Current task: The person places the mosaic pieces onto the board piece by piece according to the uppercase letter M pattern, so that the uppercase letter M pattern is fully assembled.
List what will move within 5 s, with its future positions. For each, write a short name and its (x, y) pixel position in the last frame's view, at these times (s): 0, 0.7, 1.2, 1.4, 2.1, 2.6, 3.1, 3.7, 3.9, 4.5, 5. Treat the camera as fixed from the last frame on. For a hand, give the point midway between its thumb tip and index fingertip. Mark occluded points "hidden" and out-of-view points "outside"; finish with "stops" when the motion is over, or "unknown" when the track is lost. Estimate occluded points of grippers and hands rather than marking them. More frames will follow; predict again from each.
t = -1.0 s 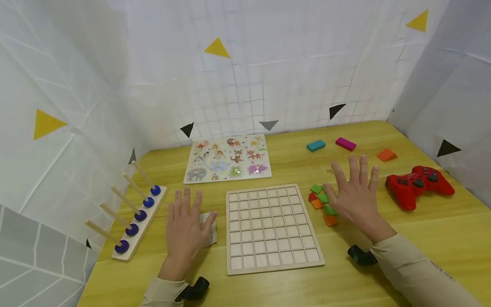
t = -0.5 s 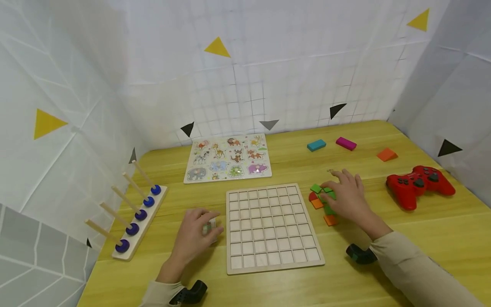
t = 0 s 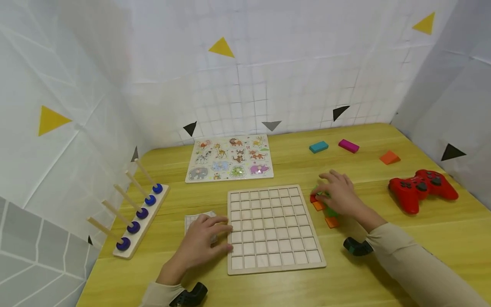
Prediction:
red quarter-circle tile: (313, 199) (313, 199) (310, 196) (305, 193) (251, 209) (247, 213) (247, 213) (246, 214) (246, 215) (246, 209) (246, 209)
right hand: (320, 198) (317, 196) (317, 196) (311, 194) (258, 210) (252, 213) (252, 213) (252, 215) (251, 215) (324, 187) (321, 190)

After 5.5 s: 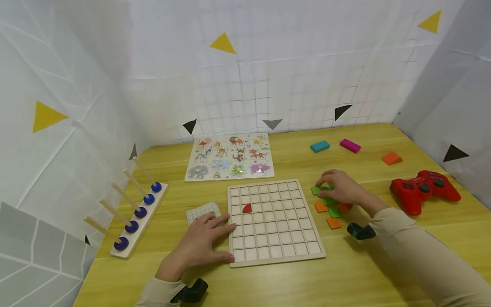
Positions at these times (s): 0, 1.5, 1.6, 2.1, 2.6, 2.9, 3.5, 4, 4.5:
green square tile: (316, 190) (259, 207) stops
right hand: (322, 191) (266, 209) (265, 209) (263, 208) (263, 207) (264, 208) (323, 187) (345, 201) (351, 210)

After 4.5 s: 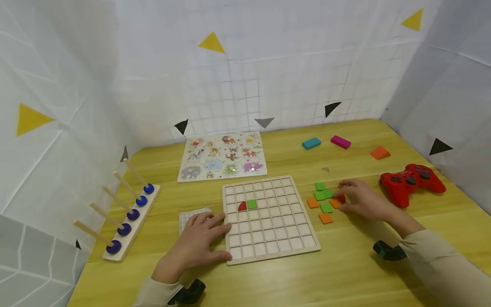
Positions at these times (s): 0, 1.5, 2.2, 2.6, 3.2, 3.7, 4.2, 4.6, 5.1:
orange square tile: (335, 203) (296, 201) (264, 203) stops
green square tile: (328, 194) (328, 194) (328, 194) (328, 194) (328, 194) (328, 193) (328, 193) (328, 191) (292, 197)
right hand: (342, 205) (304, 203) (272, 204) (269, 204) (269, 204) (302, 184) (334, 193) (334, 195) (301, 199)

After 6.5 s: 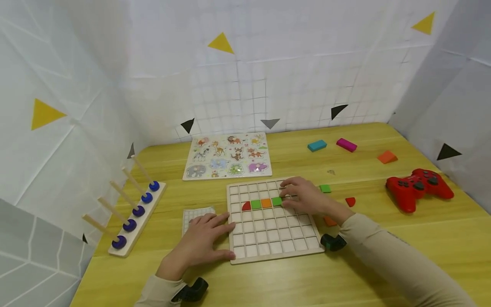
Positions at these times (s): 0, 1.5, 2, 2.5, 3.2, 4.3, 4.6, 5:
red quarter-circle tile: (351, 201) (351, 199) (352, 202) (348, 201) (288, 197) (285, 200) stops
right hand: (287, 201) (353, 198) (355, 203) (353, 202) (294, 200) (292, 201) (300, 192) (334, 184)

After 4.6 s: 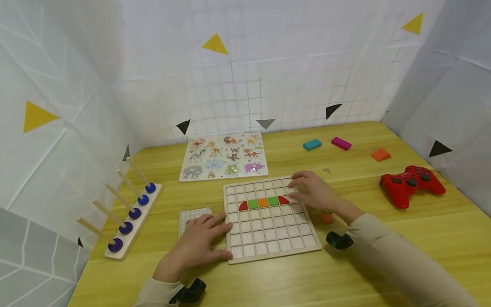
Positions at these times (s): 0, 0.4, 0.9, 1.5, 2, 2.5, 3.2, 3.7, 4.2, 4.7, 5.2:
green square tile: (321, 186) (321, 186) (322, 187) (316, 186) (272, 205) (246, 214) stops
right hand: (297, 191) (330, 183) (328, 188) (322, 189) (278, 207) (252, 215) (252, 216) (251, 216) (256, 212) (300, 197) (328, 195)

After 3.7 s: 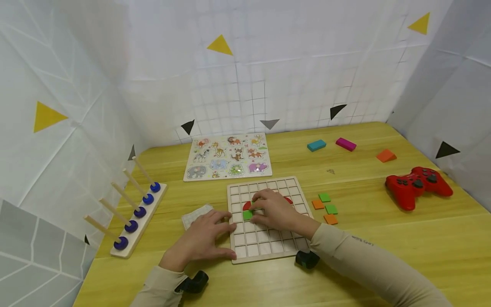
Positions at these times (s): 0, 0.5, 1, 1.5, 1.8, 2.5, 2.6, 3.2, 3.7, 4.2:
paper pattern card: (200, 221) (200, 219) (201, 218) (200, 219) (197, 217) (198, 214) (198, 213) (191, 211) stops
right hand: (254, 216) (260, 212) (304, 197) (333, 196) stops

